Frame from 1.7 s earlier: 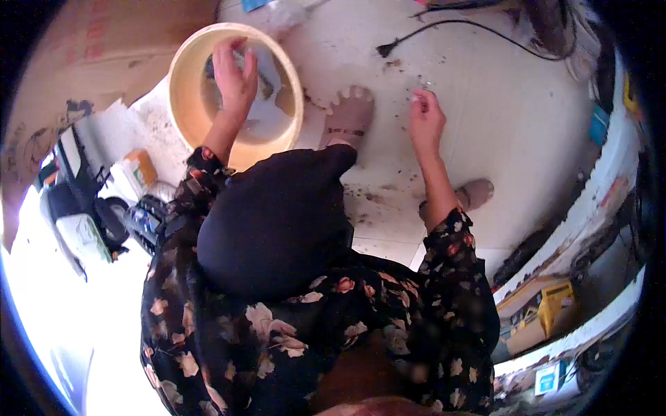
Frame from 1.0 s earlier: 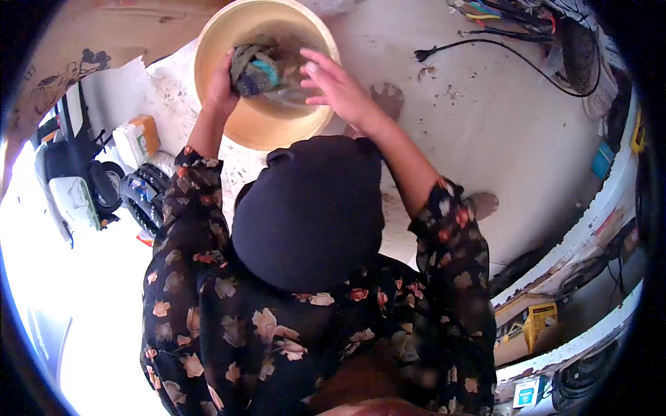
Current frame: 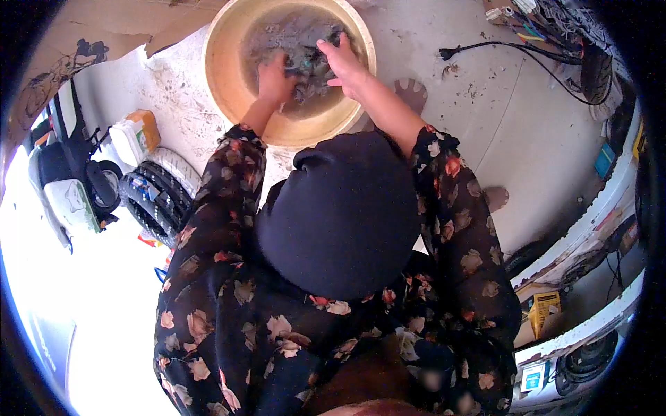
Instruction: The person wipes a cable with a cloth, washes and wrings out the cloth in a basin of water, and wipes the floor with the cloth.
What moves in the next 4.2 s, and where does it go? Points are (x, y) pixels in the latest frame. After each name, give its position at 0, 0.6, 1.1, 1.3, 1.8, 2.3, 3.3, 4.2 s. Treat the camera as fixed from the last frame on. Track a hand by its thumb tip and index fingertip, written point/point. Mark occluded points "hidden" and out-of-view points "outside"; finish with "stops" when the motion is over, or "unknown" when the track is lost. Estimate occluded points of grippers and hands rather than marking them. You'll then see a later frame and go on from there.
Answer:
olive-green cloth with teal patch: (305, 64) (314, 52) (303, 59) (304, 58) (313, 65) (332, 57) (297, 67) (267, 42)
left hand: (300, 76)/(290, 57) (330, 63)/(323, 52) (281, 32)/(278, 38) (279, 43)/(269, 30) (306, 76)/(309, 60) (327, 38)/(318, 38) (279, 70)/(282, 46) (260, 59)/(250, 42)
right hand: (317, 43)/(346, 37) (317, 34)/(301, 48) (320, 46)/(314, 55) (331, 48)/(345, 47) (331, 32)/(326, 42) (332, 47)/(318, 46) (296, 42)/(286, 28) (314, 28)/(300, 38)

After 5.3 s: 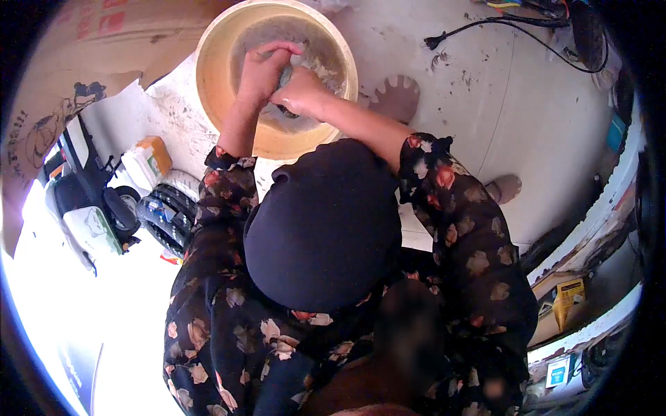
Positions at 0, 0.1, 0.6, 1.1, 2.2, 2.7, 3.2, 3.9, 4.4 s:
olive-green cloth with teal patch: (285, 78) (287, 76) (263, 79) (289, 81) (582, 155) (575, 186) (591, 87) (587, 95) (577, 107)
left hand: (287, 54)/(298, 52) (286, 53)/(298, 51) (263, 63)/(260, 48) (268, 53)/(274, 28) (360, 37)/(371, 20) (395, 48)/(399, 43) (408, 49)/(417, 48) (406, 49)/(415, 48) (413, 52)/(420, 53)
right hand: (268, 99)/(286, 83) (270, 98)/(292, 78) (271, 70)/(270, 87) (277, 74)/(269, 79) (584, 156)/(581, 163) (572, 167)/(578, 176) (571, 87)/(587, 76) (585, 105)/(599, 102) (560, 108)/(580, 108)

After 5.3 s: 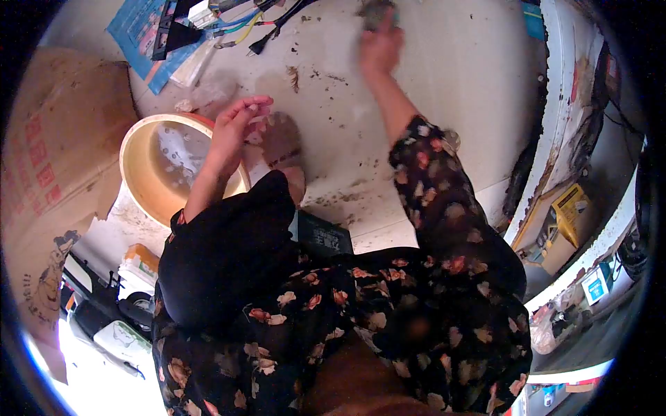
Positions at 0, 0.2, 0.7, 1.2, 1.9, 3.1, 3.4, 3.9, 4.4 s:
olive-green cloth with teal patch: (378, 14) (298, 23) (393, 196) (316, 66) (353, 78) (396, 144) (404, 158) (379, 155) (329, 170)
right hand: (366, 35)/(387, 13) (301, 42)/(309, 10) (390, 190)/(412, 198) (300, 85)/(321, 62) (343, 94)/(366, 75) unknown

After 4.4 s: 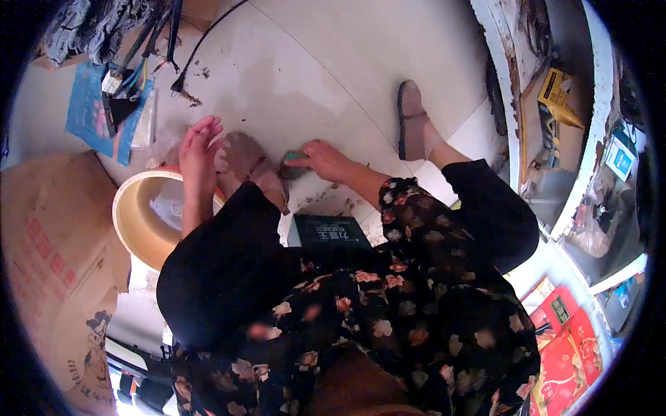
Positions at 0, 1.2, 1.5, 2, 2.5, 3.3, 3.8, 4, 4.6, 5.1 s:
olive-green cloth with teal patch: (296, 163) (268, 52) (458, 52) outside (337, 12) (353, 25) (356, 22) (388, 12) (329, 6) (372, 13)
left hand: (203, 128)/(210, 119) (202, 139)/(206, 131) (204, 144)/(211, 136) (217, 121)/(226, 115) (219, 119)/(228, 112) (219, 121)/(228, 113) (221, 121)/(231, 113) (218, 118)/(227, 110) (213, 116)/(222, 106) (215, 122)/(225, 114)
right hand: (313, 153)/(290, 153) (293, 63)/(278, 42) (457, 47)/(463, 47) outside (351, 32)/(341, 8) (367, 12)/(370, 3) (363, 4)/outside outside (322, 1)/outside outside

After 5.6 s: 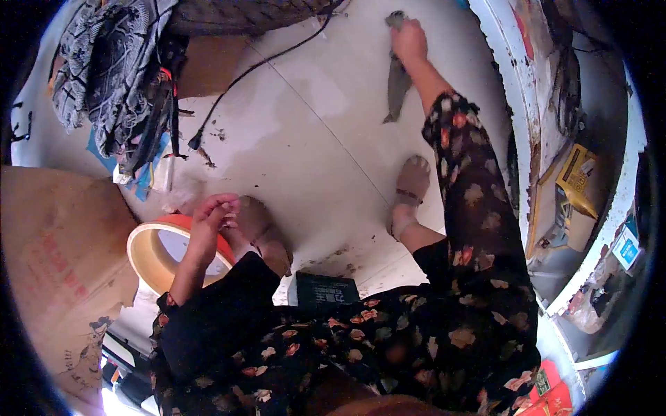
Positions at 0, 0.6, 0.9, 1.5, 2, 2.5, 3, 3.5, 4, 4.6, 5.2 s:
olive-green cloth with teal patch: (398, 71) (395, 58) (417, 81) (418, 49) (424, 59) (423, 60) (411, 57) (407, 55) (408, 56) (397, 63) (398, 98)
right hand: (389, 32)/(401, 26) (411, 21)/(414, 17) (449, 58)/(451, 53) (390, 21)/(398, 15) (386, 28)/(391, 25) (390, 30)/(394, 26) (398, 20)/(399, 17) (395, 16)/(397, 17) (390, 23)/(400, 28) (387, 32)/(392, 38) (385, 70)/(389, 79)

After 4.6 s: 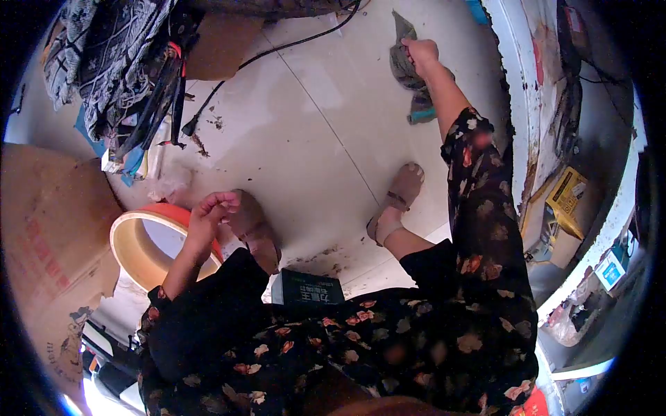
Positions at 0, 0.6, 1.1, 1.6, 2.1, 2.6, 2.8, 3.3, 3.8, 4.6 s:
olive-green cloth with teal patch: (409, 70) (407, 105) (465, 87) stops
small metal scraper blade: hidden hidden hidden hidden hidden (423, 31) (419, 30) (420, 36) (406, 25) (401, 26)
right hand: (401, 36)/(406, 43) (396, 75)/(399, 84) (403, 25)/(403, 35) (401, 33)/(403, 37) (431, 52)/(435, 38) (407, 29)/(414, 27) (405, 28)/(416, 27) (413, 36)/(418, 31) (408, 33)/(409, 32) (407, 32)/(406, 31)

